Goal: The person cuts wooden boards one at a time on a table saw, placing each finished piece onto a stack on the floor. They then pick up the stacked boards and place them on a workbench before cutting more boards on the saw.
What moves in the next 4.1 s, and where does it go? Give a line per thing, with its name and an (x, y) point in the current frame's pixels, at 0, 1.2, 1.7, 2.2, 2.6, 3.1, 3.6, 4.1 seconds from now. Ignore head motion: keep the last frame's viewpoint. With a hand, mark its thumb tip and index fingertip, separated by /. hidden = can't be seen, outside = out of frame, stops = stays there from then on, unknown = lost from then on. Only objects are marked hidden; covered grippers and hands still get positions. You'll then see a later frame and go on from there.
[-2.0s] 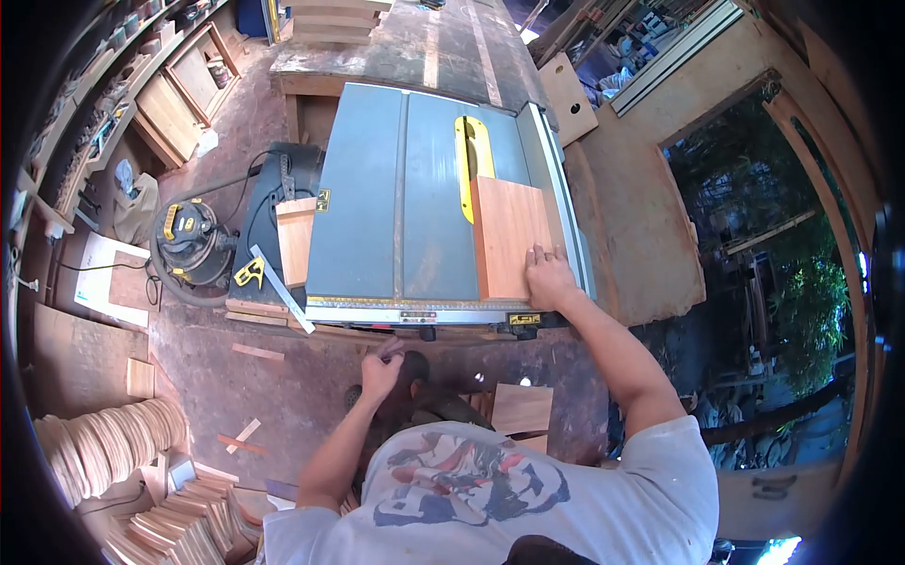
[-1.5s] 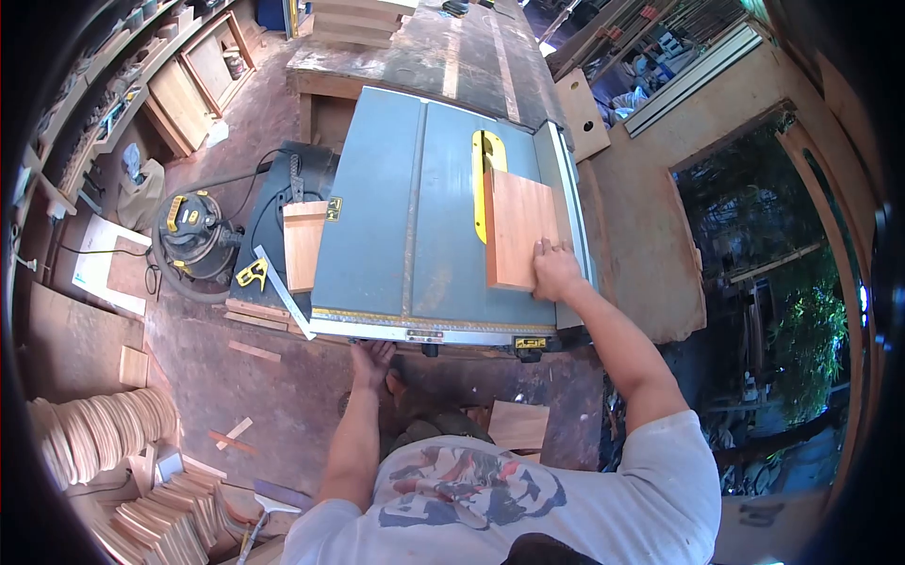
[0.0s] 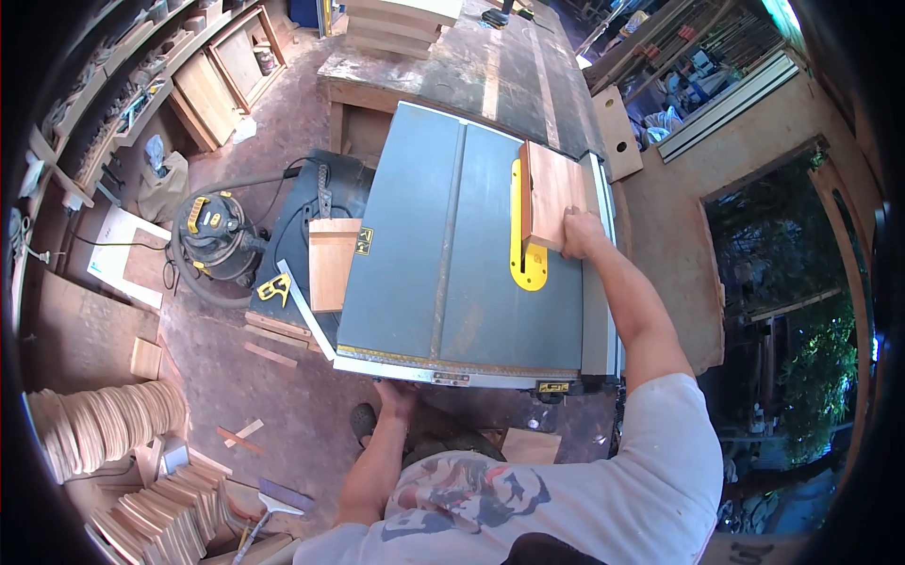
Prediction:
reddish wooden board: (554, 195) (520, 106) stops
pinkish wooden board: (530, 491) (530, 491) (530, 491) (530, 491) (530, 491) (534, 504) (546, 496) (550, 368)
left hand: (376, 361)/(398, 353) (319, 464)/(310, 457) (313, 447)/(304, 440) (284, 447)/(283, 443) (314, 499)/(302, 486) (386, 531)/(374, 513) outside/(525, 512) (522, 449)/(518, 385)
right hand: (569, 254)/(573, 211) (503, 97)/(501, 98) (660, 205)/(655, 196) (518, 521)/(511, 523) (489, 506)/(481, 508) (531, 526)/(526, 524) (562, 546)/(556, 530) (574, 429)/(570, 424)

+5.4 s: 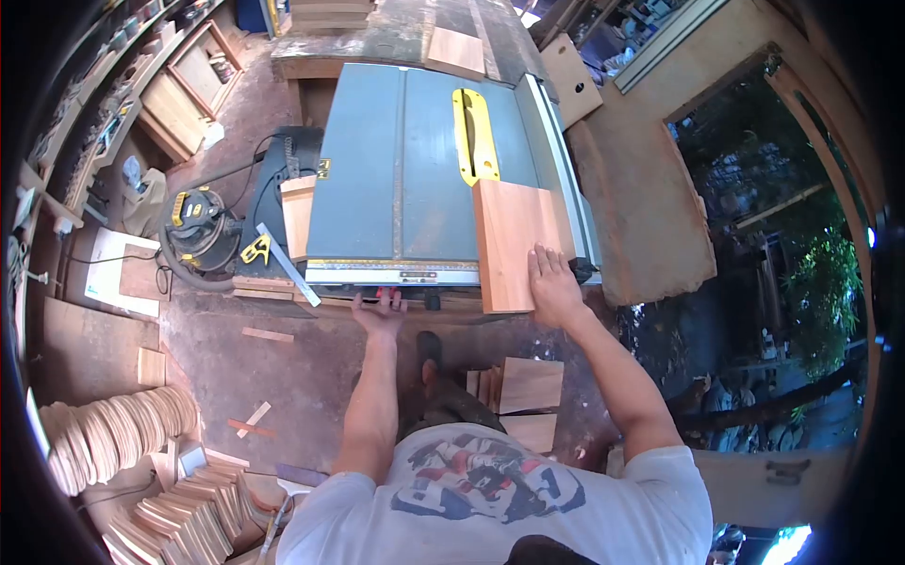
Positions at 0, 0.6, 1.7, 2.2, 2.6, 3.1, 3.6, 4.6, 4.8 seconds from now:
pinkish wooden board: (522, 244) (516, 222) (510, 171) (506, 148) (501, 134) (498, 121) (493, 96) (461, 59) (418, 51)
left hand: (356, 291)/(384, 286) (406, 320)/(400, 309) (352, 294)/(377, 295) (354, 295)/(380, 295) (352, 295)/(378, 296) (347, 301)/(378, 293) (343, 322)/(358, 324) (310, 421)/(303, 423) (310, 407)/(301, 406)
right hand: (541, 306)/(537, 252) (540, 284)/(535, 227) (530, 230)/(524, 172) (527, 204)/(519, 151) (524, 187)/(516, 135) (520, 167)/(512, 121) (513, 139)/(507, 97) (473, 66)/(473, 63) (442, 55)/(437, 52)

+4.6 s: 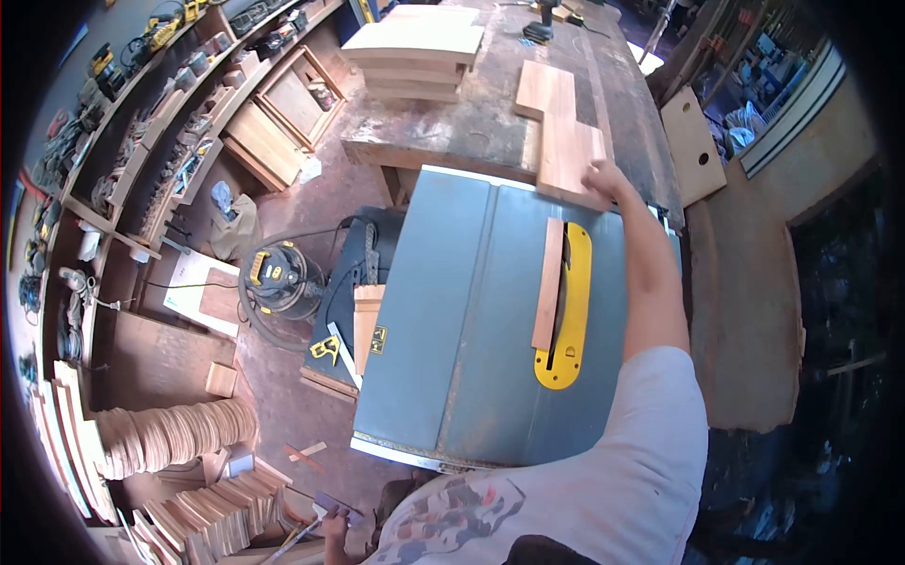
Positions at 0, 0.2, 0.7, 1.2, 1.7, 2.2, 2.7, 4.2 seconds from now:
pinkish wooden board: (573, 160) (518, 145) (473, 125) stops
wooden board with dark grain: (568, 504) (568, 504) (568, 504) (568, 504) (568, 504) (568, 507) outside (556, 489)
reddish wood offcut strip: (547, 284) (547, 284) (525, 306) (467, 350) (293, 356) (249, 355) stops
left hand: (345, 508)/(340, 504) (349, 497)/(343, 490) (341, 491)/(335, 483) (295, 469)/(292, 462) (326, 465)/(327, 454) (305, 531)/(303, 515) (408, 557)/(408, 541) (505, 541)/(507, 502)
right hand: (584, 185)/(585, 174) (544, 172)/(538, 162) (443, 220)/(465, 218) (391, 346)/(430, 331) (432, 512)/(445, 504) (545, 515)/(536, 512) outside (551, 535)/(557, 520)

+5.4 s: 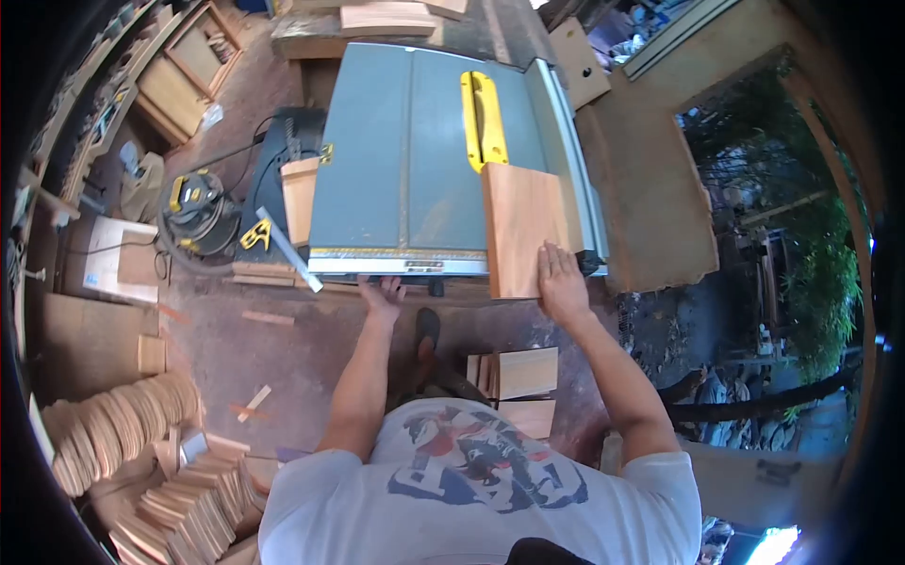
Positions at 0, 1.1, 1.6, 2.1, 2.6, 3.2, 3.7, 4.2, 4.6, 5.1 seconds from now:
wooden board with dark grain: (526, 230) (521, 180) (515, 153) (511, 129) (508, 110) (504, 88) (490, 49) (475, 42) (446, 3) (386, 17)
left hand: (362, 269)/(379, 275) (389, 248)/(374, 215) (382, 313)/(372, 298) (348, 275)/(371, 272) (347, 279)/(370, 270) (346, 286)/(366, 280) (317, 412)/(316, 417) (327, 433)/(320, 438) (313, 422)/(307, 426) (312, 403)/(305, 403)
right hand: (548, 277)/(547, 248) (545, 238)/(540, 194) (540, 208)/(535, 168) (536, 180)/(530, 142) (530, 159)/(524, 120) (524, 133)/(520, 97) (509, 76)/(503, 53) (479, 40)/(493, 49) outside outside

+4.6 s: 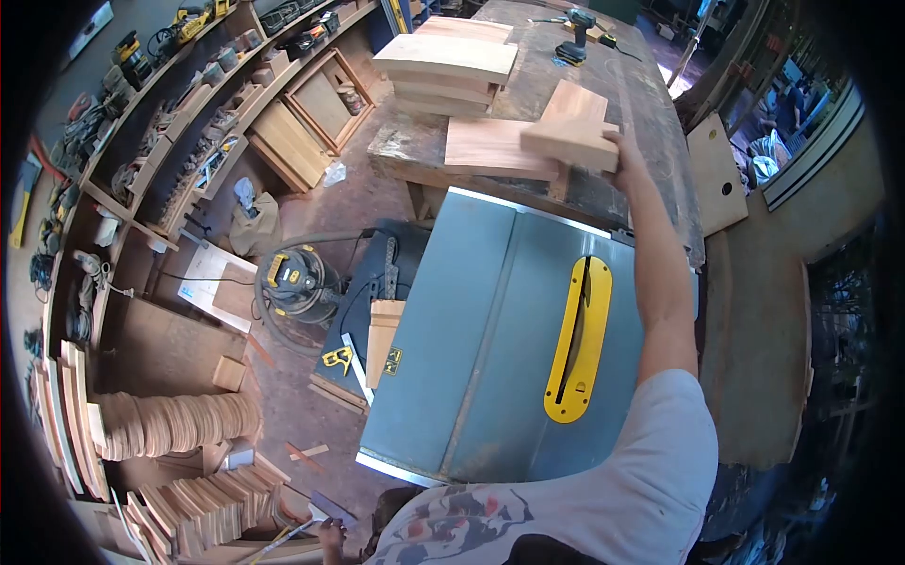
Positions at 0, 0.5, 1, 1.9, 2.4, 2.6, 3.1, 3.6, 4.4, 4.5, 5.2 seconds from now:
wooden board with dark grain: (571, 144) (496, 150) stops
pale striped wooden board: (555, 532) (555, 532) (555, 532) (561, 531) (564, 525) (561, 533) outside (561, 500) (577, 468) (577, 468) (579, 460)
left hand: (340, 520)/(336, 517) (345, 509)/(341, 503) (322, 450)/(324, 444) (323, 560)/(313, 547) outside/(332, 556) outside/(326, 553) outside (505, 550)/(510, 513) (425, 483)/(436, 472) (416, 465)/(435, 458) (412, 454)/(430, 450)
right hand: (597, 130)/(595, 138) (493, 142)/(486, 136) outside/(594, 564) (533, 529)/(524, 539) (543, 530)/(532, 521) (536, 538)/(526, 534) outside (566, 542)/(576, 532) (567, 531)/(584, 496) (566, 531)/(581, 497) (570, 527)/(589, 486)

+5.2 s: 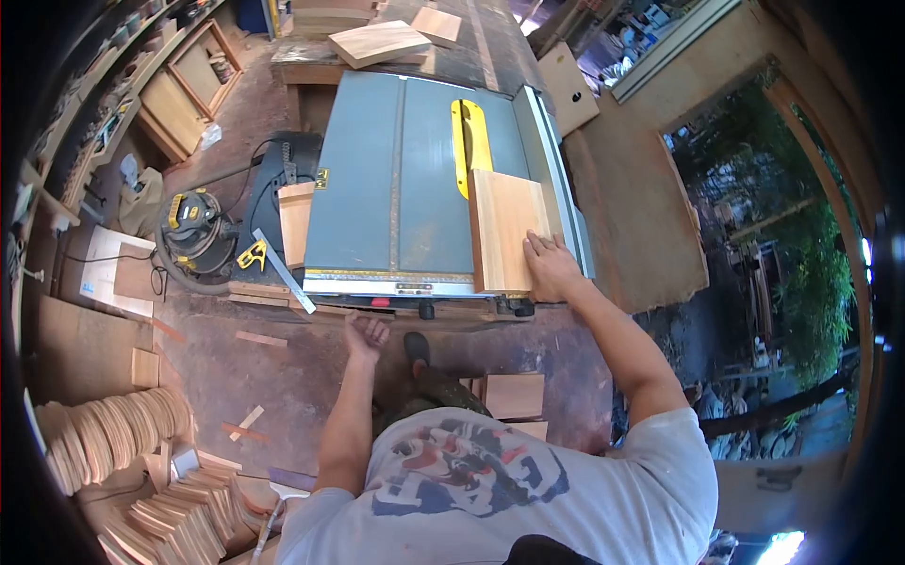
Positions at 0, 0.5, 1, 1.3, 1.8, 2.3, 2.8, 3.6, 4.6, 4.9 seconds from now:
pale striped wooden board: (509, 232) (507, 211) (504, 188) (502, 176) (500, 156) (495, 139) (493, 123) (464, 63) (450, 68) (451, 32)
left hand: (352, 308)/(366, 314) (347, 300)/(371, 306) (347, 304)/(371, 307) (345, 305)/(371, 308) (338, 309)/(370, 306) (338, 310)/(367, 300) (337, 299)/(362, 286) (305, 412)/(301, 413) (311, 429)/(318, 428) (311, 422)/(303, 425)
right hand: (536, 294)/(530, 239) (532, 270)/(527, 218) (528, 250)/(522, 196) (527, 235)/(520, 183) (523, 212)/(516, 162) (520, 191)/(513, 145) (515, 169)/(509, 126) (473, 90)/(467, 72) (456, 60)/(470, 70) (472, 22)/(469, 28)

